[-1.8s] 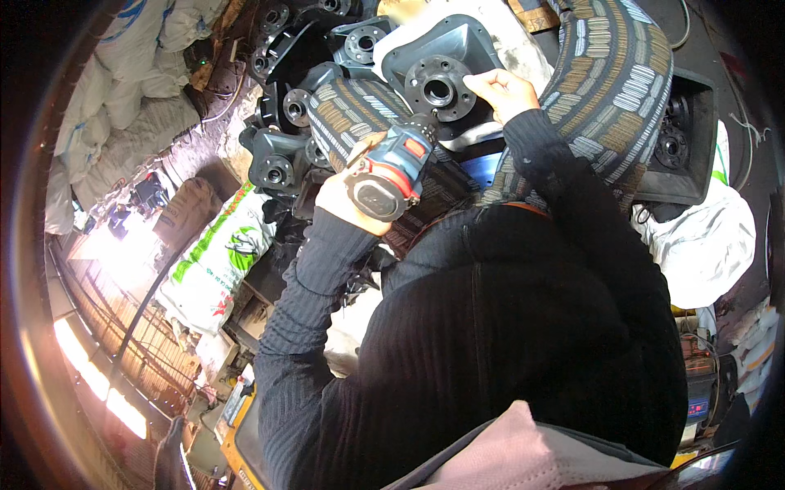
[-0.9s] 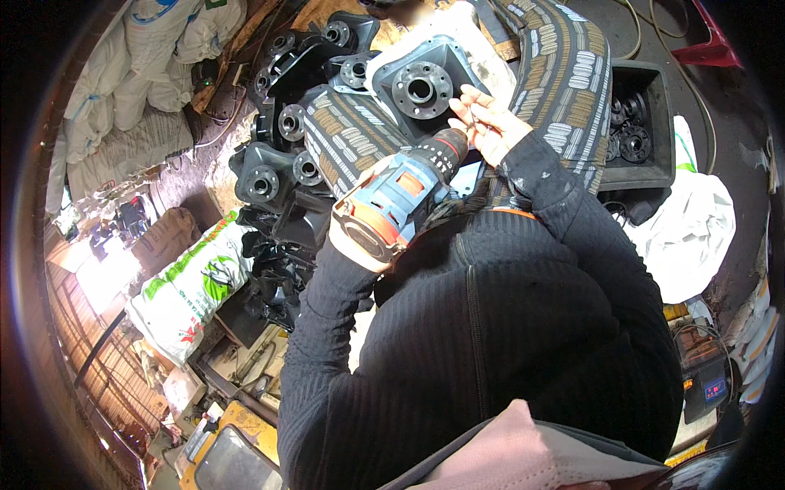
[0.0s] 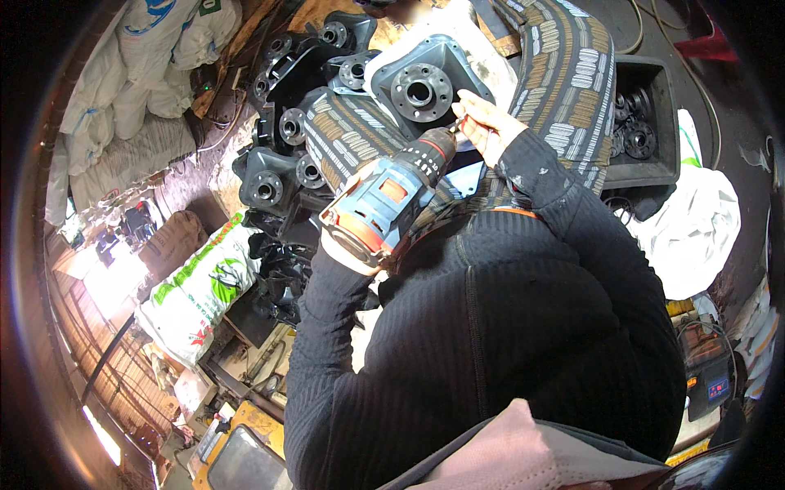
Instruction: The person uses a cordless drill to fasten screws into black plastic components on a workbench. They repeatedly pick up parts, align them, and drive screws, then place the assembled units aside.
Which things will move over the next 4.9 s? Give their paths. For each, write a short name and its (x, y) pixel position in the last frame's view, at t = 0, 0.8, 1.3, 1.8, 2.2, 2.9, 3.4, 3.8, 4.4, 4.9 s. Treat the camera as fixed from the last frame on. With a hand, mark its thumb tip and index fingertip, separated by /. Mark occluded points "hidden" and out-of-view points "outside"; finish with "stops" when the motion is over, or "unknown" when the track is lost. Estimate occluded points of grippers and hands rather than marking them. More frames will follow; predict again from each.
blue and red cordless drill: (385, 202) (381, 179) (389, 166) (396, 160) (385, 165) (401, 187) (391, 183) (362, 141) (363, 146) (388, 127)
handful of small screws: (464, 120) hidden hidden hidden (492, 106) (474, 116) (467, 114) hidden hidden hidden
left hand: (404, 215)/(412, 189) (394, 200)/(382, 160) (391, 166)/(396, 136) (412, 159)/(408, 131) (406, 179)/(409, 146) (418, 200)/(415, 155) (399, 189)/(397, 148) (368, 154)/(369, 125) (358, 114)/(374, 106) (391, 146)/(376, 104)
right hand: (472, 105)/(462, 94) (474, 90)/(465, 87) (446, 95)/(442, 92) (447, 94)/(445, 96) (490, 81)/(474, 74) (478, 89)/(454, 79) (474, 89)/(461, 83) (440, 99)/(444, 98) (440, 103)/(448, 110) (440, 98)/(448, 103)

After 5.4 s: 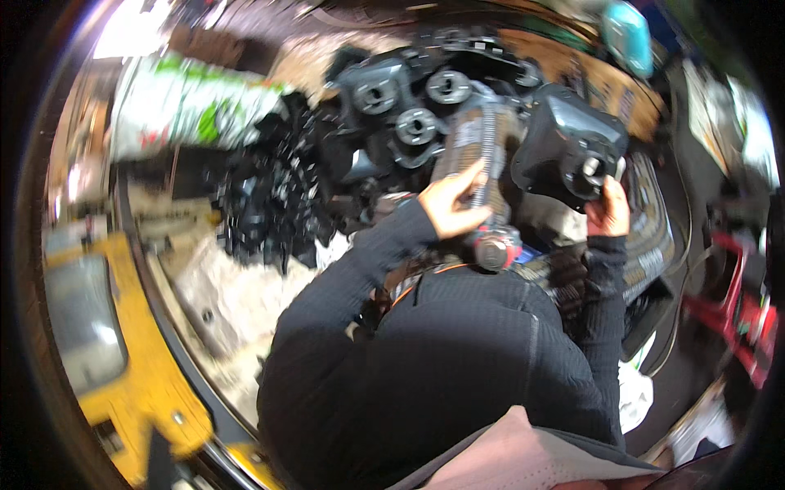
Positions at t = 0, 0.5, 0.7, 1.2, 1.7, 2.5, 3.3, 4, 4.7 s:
blue and red cordless drill: (491, 243) (491, 243) (491, 243) (491, 243) (491, 243) (491, 243) (491, 243) (491, 243) (483, 228)
black plastic horn with round flange: (570, 147) (341, 181) (347, 203) (372, 234) (369, 240) hidden hidden hidden hidden
black plastic square horn: hidden hidden hidden hidden (381, 314) (495, 84) (554, 186) (557, 188) (572, 195)
black round flange with holes: hidden hidden hidden hidden hidden hidden hidden (551, 179) (566, 184)
left hand: (478, 217)/(485, 171) (337, 205)/(338, 203) (349, 220)/(352, 223) (376, 231)/(364, 229) (370, 308)/(360, 311) (405, 97)/(412, 72) (526, 132)/(532, 117) (541, 172)/(540, 153) (460, 236)/(480, 212)
right hand: (604, 174)/(600, 174) (587, 179)/(575, 170) (610, 198)/(599, 187) (621, 182)/(610, 172) (633, 162)/(621, 153) (676, 302)/(677, 290) (651, 320)/(654, 327) (581, 228)/(584, 211) (574, 201)/(564, 199)

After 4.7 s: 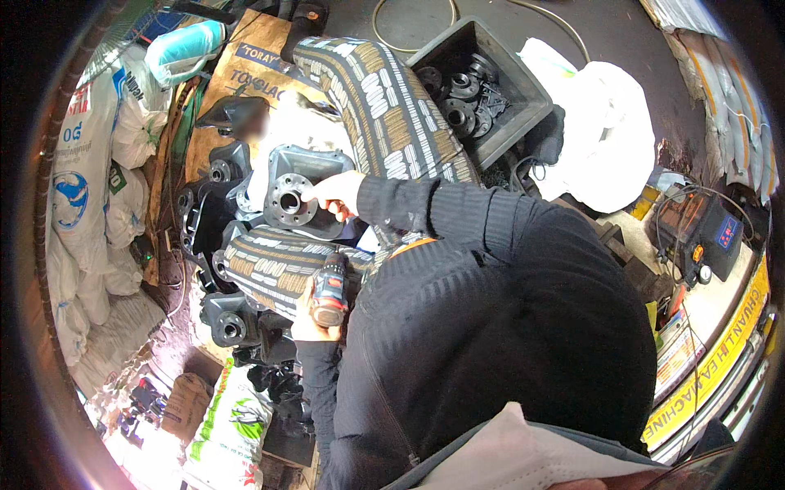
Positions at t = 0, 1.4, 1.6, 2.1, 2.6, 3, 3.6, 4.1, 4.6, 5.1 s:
blue and red cordless drill: (330, 292) (251, 287) (252, 277) (231, 272) (236, 274) (246, 265) (262, 263) (279, 295) (299, 289) (320, 288)
black round flange with holes: (291, 201) (297, 198) (293, 201) (278, 211) (283, 210) (293, 201) stops
handful of small screws: hidden hidden hidden hidden hidden hidden hidden (332, 178) (337, 194) (333, 196)
left hand: (336, 312)/(316, 291) (277, 300)/(253, 281) (274, 291)/(251, 272) (256, 284)/(239, 269) (262, 285)/(247, 273) (270, 288)/(253, 271) (283, 288)/(263, 267) (311, 303)/(292, 281) (324, 298)/(305, 273) (312, 297)/(299, 260)
right hand: (308, 193)/(310, 199) (303, 179)/(318, 176) (304, 185)/(317, 185) (277, 192)/(297, 192) (279, 190)/(296, 189) (291, 188)/(305, 179) (293, 188)/(308, 179) (320, 163)/(304, 156) (322, 178)/(309, 168) (326, 175)/(313, 168)

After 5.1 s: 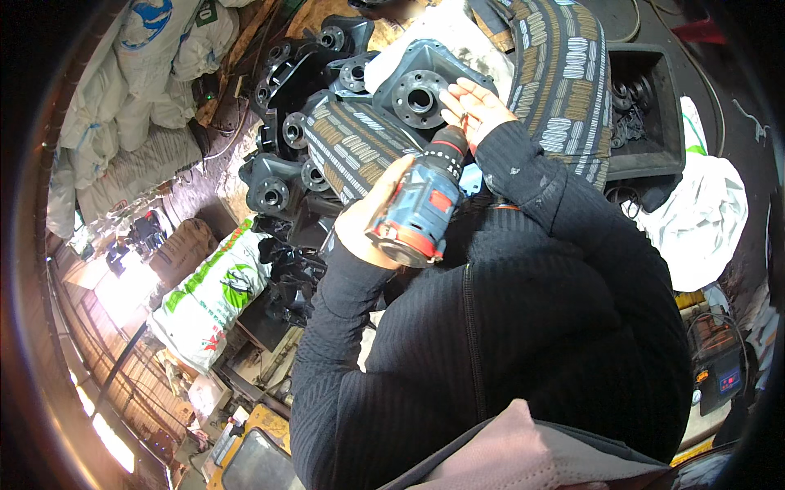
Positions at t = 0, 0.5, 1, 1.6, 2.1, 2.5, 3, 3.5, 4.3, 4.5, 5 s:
blue and red cordless drill: (423, 206) (376, 171) (407, 147) (403, 144) (376, 178) (370, 210) (365, 212) (361, 209) (359, 204) (359, 205) (380, 254)
handful of small screws: hidden hidden hidden hidden hidden hidden hidden hidden hidden (603, 206) (543, 145)
left hand: (412, 211)/(414, 164) (392, 192)/(387, 167) (401, 172)/(396, 146) (397, 171)/(389, 144) (400, 204)/(392, 173) (392, 238)/(384, 210) (387, 228)/(382, 202) (376, 220)/(374, 199) (368, 225)/(357, 200) (370, 226)/(356, 200) (394, 262)/(390, 235)
right hand: (473, 95)/(460, 81) (450, 112)/(455, 96) (447, 113)/(447, 97) (442, 121)/(446, 104) (479, 126)/(481, 78) (472, 186)/(457, 182) (623, 200)/(618, 207) (591, 199)/(591, 198) (592, 189)/(588, 185) (605, 193)/(597, 193) (550, 127)/(523, 116)

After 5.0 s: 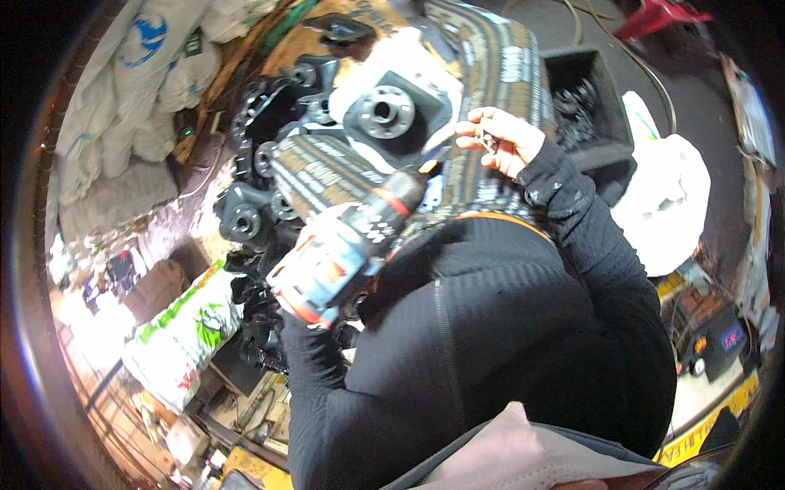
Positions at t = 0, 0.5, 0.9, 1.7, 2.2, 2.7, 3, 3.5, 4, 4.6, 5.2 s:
blue and red cordless drill: (346, 251) (341, 232) (339, 229) (353, 232) (337, 233) (319, 226) (317, 206) (333, 195) (347, 195) (347, 191) (357, 200)
black round flange with holes: (385, 111) (385, 111) (385, 111) (385, 111) (385, 111) (385, 111) (389, 119) (389, 125) (388, 131) (389, 129) (386, 113)
handful of small screws: (488, 140) (421, 135) (407, 140) (405, 144) (400, 145) (406, 145) hidden hidden hidden hidden (431, 130)
left hand: (360, 260)/(354, 231) (368, 238)/(360, 207) (365, 228)/(350, 202) (342, 231)/(336, 192) (356, 232)/(346, 207) (339, 230)/(338, 207) (335, 220)/(329, 195) (344, 208)/(338, 182) (349, 191)/(353, 170) (359, 196)/(356, 174) (374, 211)/(378, 182)
right hand: (492, 121)/(469, 118) (422, 113)/(409, 115) (408, 116)/(395, 120) (399, 119)/(392, 129) (395, 121)/(383, 130) (398, 122)/(383, 125) (429, 101)/(422, 100) (411, 111)/(412, 111) (409, 119)/(410, 120) (408, 117)/(409, 118) (434, 108)/(422, 105)

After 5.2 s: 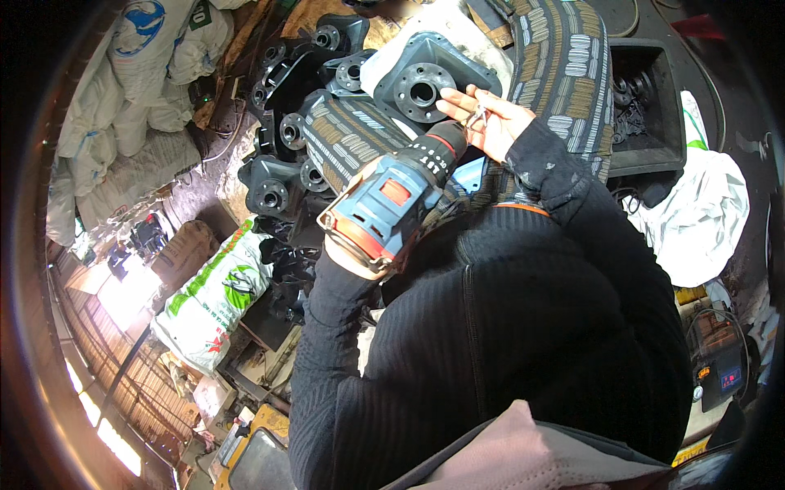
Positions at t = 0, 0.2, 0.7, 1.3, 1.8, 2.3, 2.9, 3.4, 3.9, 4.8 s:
blue and red cordless drill: (392, 200) (393, 202) (396, 205) (386, 200) (351, 153) (360, 140) (365, 128) (410, 223) (396, 237) (396, 237)
black plastic square horn: (433, 83) (433, 83) (433, 83) (433, 83) (433, 89) (434, 86) (438, 82) (438, 96) (442, 95) (239, 214)
handful of small screws: (476, 118) (474, 118) (469, 124) (459, 125) hidden hidden hidden hidden hidden hidden
left hand: (412, 216)/(418, 188) (415, 211)/(421, 185) (394, 206)/(404, 169) (399, 206)/(397, 168) (368, 162)/(357, 135) (362, 135)/(372, 107) (366, 147)/(367, 122) (398, 249)/(401, 205) (423, 106)/(419, 70) (255, 239)/(239, 232)
right hand: (480, 91)/(466, 88) (476, 92)/(461, 94) (466, 96)/(446, 98) (456, 106)/(434, 96) (468, 82)/(457, 73) (448, 93)/(447, 89) (450, 91)/(448, 87) (618, 155)/(595, 127) (609, 204)/(603, 186) (622, 101)/(626, 95)

